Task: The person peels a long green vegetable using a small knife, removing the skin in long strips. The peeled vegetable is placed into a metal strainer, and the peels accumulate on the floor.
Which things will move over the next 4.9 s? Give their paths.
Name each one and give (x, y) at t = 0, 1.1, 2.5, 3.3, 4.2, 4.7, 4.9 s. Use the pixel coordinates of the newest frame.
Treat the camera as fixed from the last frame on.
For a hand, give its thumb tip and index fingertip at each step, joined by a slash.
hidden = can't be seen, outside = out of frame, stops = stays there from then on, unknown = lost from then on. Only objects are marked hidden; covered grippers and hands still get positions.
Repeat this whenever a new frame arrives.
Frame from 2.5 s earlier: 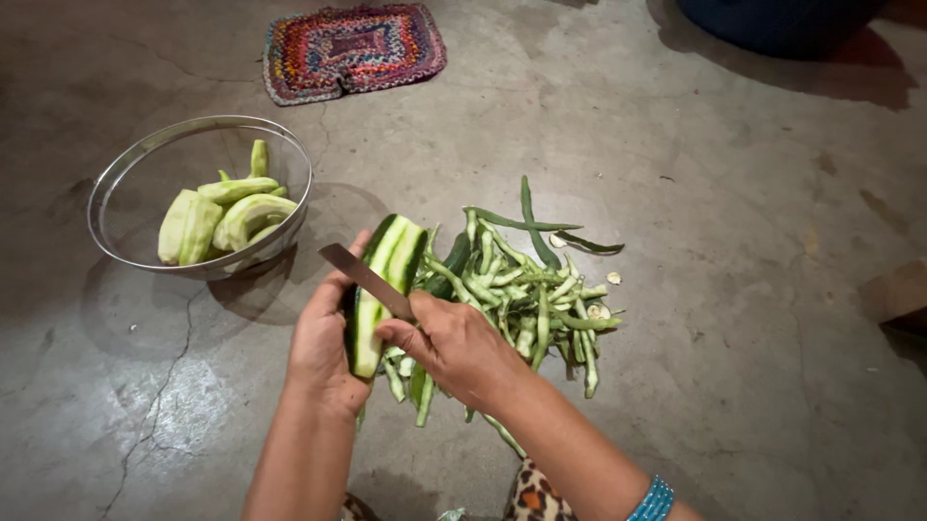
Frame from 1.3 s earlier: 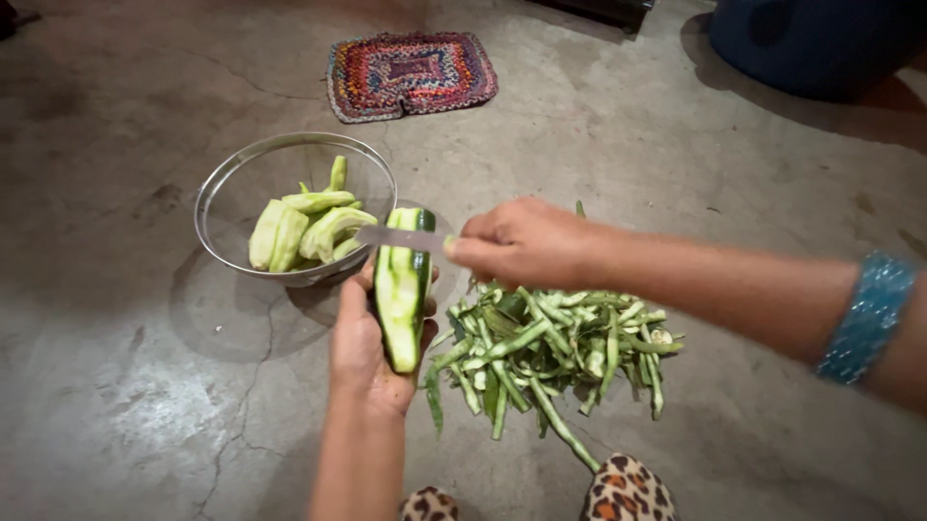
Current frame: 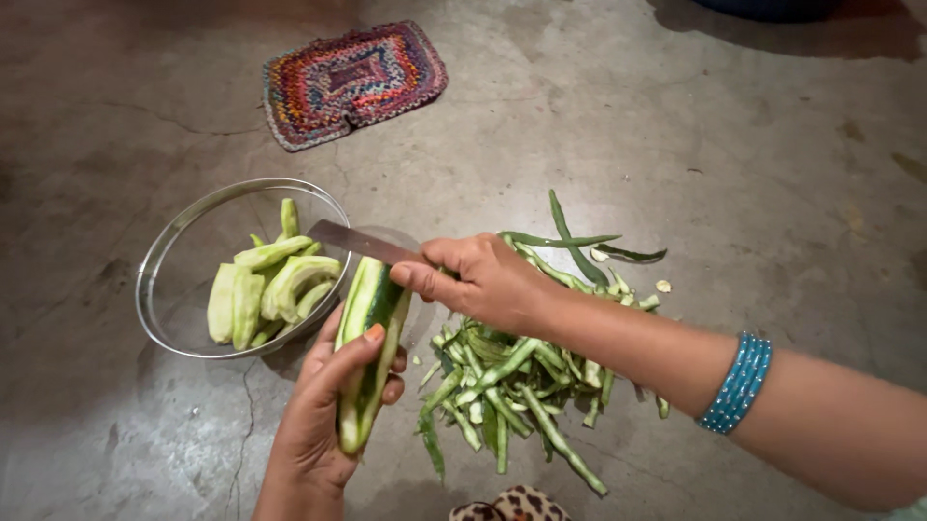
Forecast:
partly peeled green gourd: (368, 352) (376, 360) (379, 333) (383, 344) (388, 354) (391, 347) (390, 344)
small knife: (380, 250) (386, 255) (366, 277) (395, 247) (396, 271) (381, 283) (377, 288)
left hand: (377, 335)/(379, 295) (384, 340)/(392, 330) (342, 299)/(390, 306) (362, 310)/(375, 294) (369, 313)/(385, 291) (370, 309)/(384, 289) (368, 309)/(382, 284)
right hand: (403, 273)/(426, 287) (409, 285)/(433, 298) (399, 292)/(425, 332) (409, 285)/(441, 291) (415, 291)/(453, 323) (413, 304)/(443, 332) (406, 315)/(437, 334)

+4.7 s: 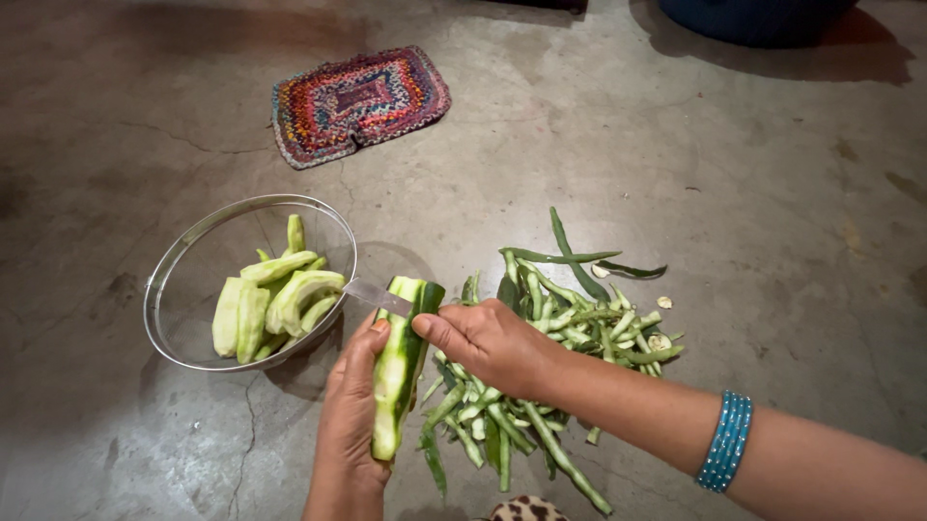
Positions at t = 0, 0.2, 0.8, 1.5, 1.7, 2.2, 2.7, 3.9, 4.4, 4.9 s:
partly peeled green gourd: (400, 366) (399, 364) (399, 364) (400, 363) (401, 365) (406, 358) (398, 350) (397, 345) (405, 365) (411, 372)
small knife: (391, 302) (387, 307) (386, 324) (387, 333) (385, 342) (385, 341) (377, 366) (383, 371) (427, 285) (423, 276)
left hand: (379, 328)/(392, 309) (378, 328)/(391, 303) (375, 336)/(384, 318) (369, 327)/(392, 330) (372, 323)/(398, 335) (375, 317)/(400, 326) (369, 317)/(397, 318) (368, 324)/(397, 325) (378, 337)/(399, 331) (390, 336)/(402, 310)
right hand: (423, 323)/(452, 350) (417, 334)/(446, 352) (418, 343)/(444, 364) (418, 364)/(442, 365) (420, 361)/(454, 374) (423, 363)/(431, 378) (411, 387)/(441, 399) (415, 382)/(449, 425) (454, 308)/(467, 355) (439, 299)/(475, 317)

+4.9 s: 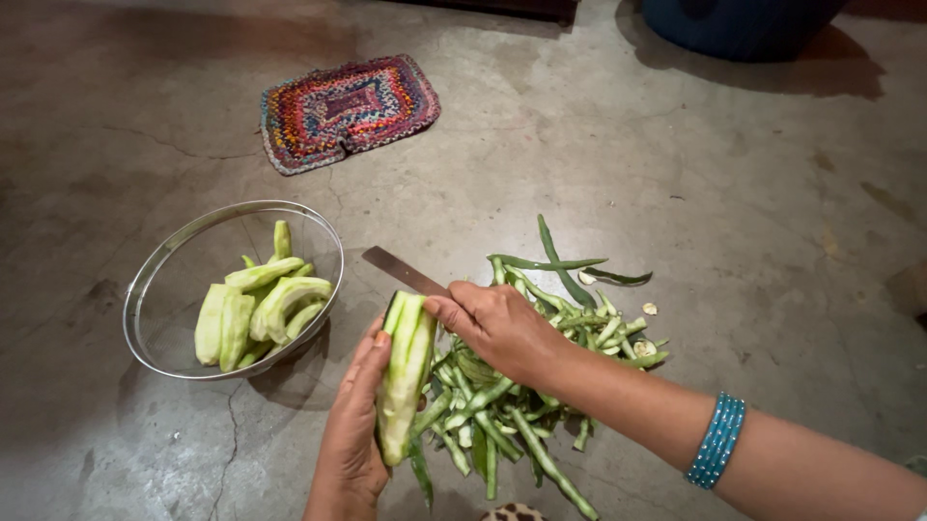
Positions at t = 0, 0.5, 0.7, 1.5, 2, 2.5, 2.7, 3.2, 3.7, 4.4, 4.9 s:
small knife: (417, 281) (415, 277) (414, 283) (403, 318) (420, 280) (415, 292) (418, 296) (411, 318) (403, 335) (402, 353) (400, 370)
left hand: (384, 340)/(395, 315) (408, 338)/(397, 309) (410, 341)/(397, 312) (411, 341)/(405, 318) (402, 339)/(417, 324) (409, 341)/(426, 327) (411, 341)/(429, 330) (402, 334)/(428, 334) (383, 339)/(416, 336) (375, 336)/(415, 338) (380, 338)/(428, 334)
right hand: (432, 304)/(468, 322) (433, 303)/(465, 313) (432, 309)/(465, 318) (429, 337)/(455, 348) (438, 311)/(443, 320) (440, 319)/(447, 321) (441, 317)/(455, 332) (436, 339)/(462, 347) (430, 358)/(462, 361) (426, 375)/(457, 380) (426, 386)/(464, 392)

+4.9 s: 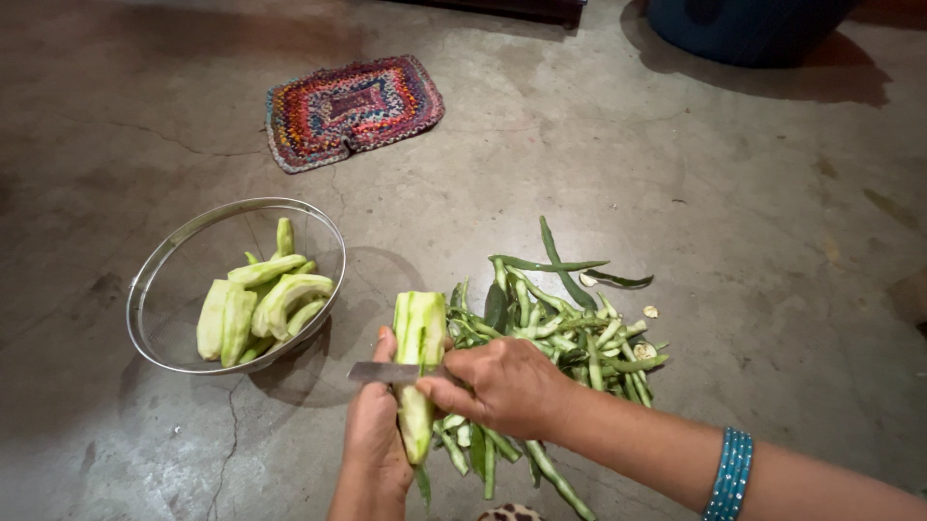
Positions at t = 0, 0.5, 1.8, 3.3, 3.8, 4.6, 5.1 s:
partly peeled green gourd: (419, 373) (420, 378) (434, 368) (436, 383) (434, 389) (438, 383) (437, 377)
small knife: (401, 373) (432, 294) (473, 271) (447, 300) (441, 308) (429, 341) (429, 342)
left hand: (381, 342)/(429, 338) (385, 337)/(426, 335) (395, 347)/(424, 315) (445, 368)/(438, 329) (443, 370)/(435, 332) (446, 364)/(446, 342) (397, 362)/(429, 335)
right hand: (427, 390)/(465, 396) (441, 330)/(479, 353) (481, 319)/(488, 313) (457, 321)/(486, 336) (458, 323)/(468, 336) (457, 352)/(472, 372) (448, 365)/(469, 390)

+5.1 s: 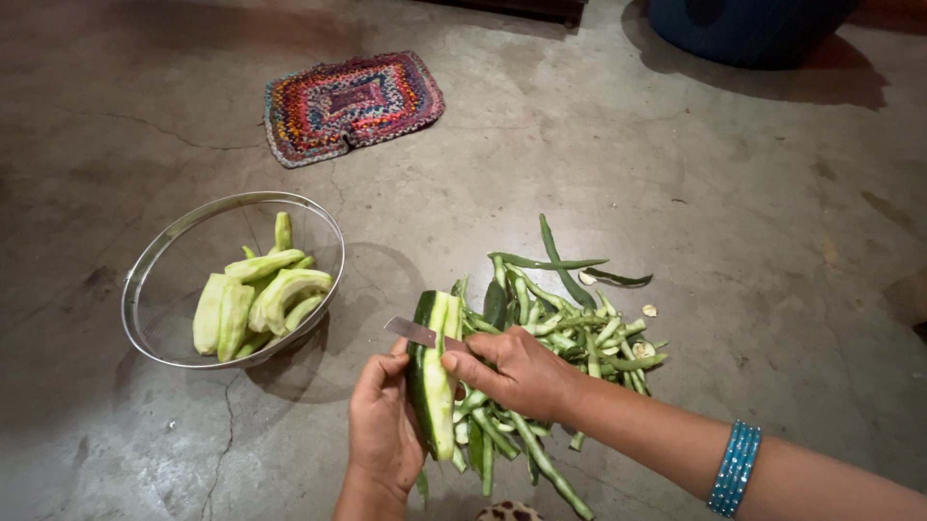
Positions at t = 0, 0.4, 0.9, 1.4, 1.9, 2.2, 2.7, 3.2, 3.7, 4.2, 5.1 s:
partly peeled green gourd: (436, 372) (435, 370) (425, 366) (423, 384) (426, 384) (427, 385) (423, 386) (417, 387) stops
small knife: (429, 337) (428, 344) (439, 317) (444, 289) (435, 289) (438, 294) (423, 312) (406, 339) (428, 296) (423, 314) (402, 341)
left hand: (396, 357)/(429, 330) (395, 350)/(420, 342) (382, 342)/(423, 334) (413, 348)/(431, 329) (428, 346)/(432, 330) (433, 348)/(434, 324) (431, 350)/(427, 321) (426, 350)/(427, 336) (397, 353)/(411, 331) (407, 352)/(423, 334) (413, 350)/(419, 339)
right hand: (448, 360)/(468, 385) (446, 368)/(475, 387) (461, 331)/(488, 372) (465, 308)/(479, 350) (455, 313)/(464, 337) (454, 318)/(464, 343) (446, 338)/(461, 354) (436, 355)/(454, 365) (446, 321)/(458, 357) (434, 343)/(450, 355) (432, 364)/(448, 378)

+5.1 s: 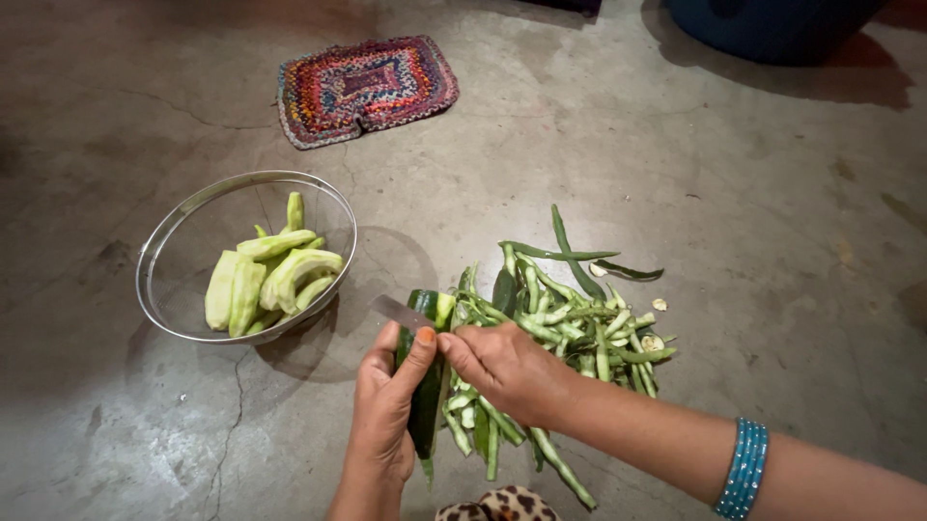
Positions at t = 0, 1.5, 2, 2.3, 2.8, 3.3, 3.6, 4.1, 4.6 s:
small knife: (416, 321) (417, 318) (409, 332) (410, 339) (407, 347) (403, 355) (398, 371) (397, 384) (394, 391)
left hand: (427, 330)/(432, 320) (397, 329)/(412, 311) (397, 328)/(407, 305) (395, 325)/(412, 301) (393, 324)/(408, 305) (393, 324)/(403, 304) (393, 326)/(405, 304) (390, 327)/(400, 309) (383, 321)/(393, 314)
right hand: (445, 345)/(460, 361) (441, 347)/(455, 378) (437, 357)/(453, 378) (438, 364)/(459, 384) (436, 371)/(463, 395) (429, 385)/(459, 401) (431, 387)/(457, 409) (427, 405)/(448, 419) (425, 420)/(447, 430)

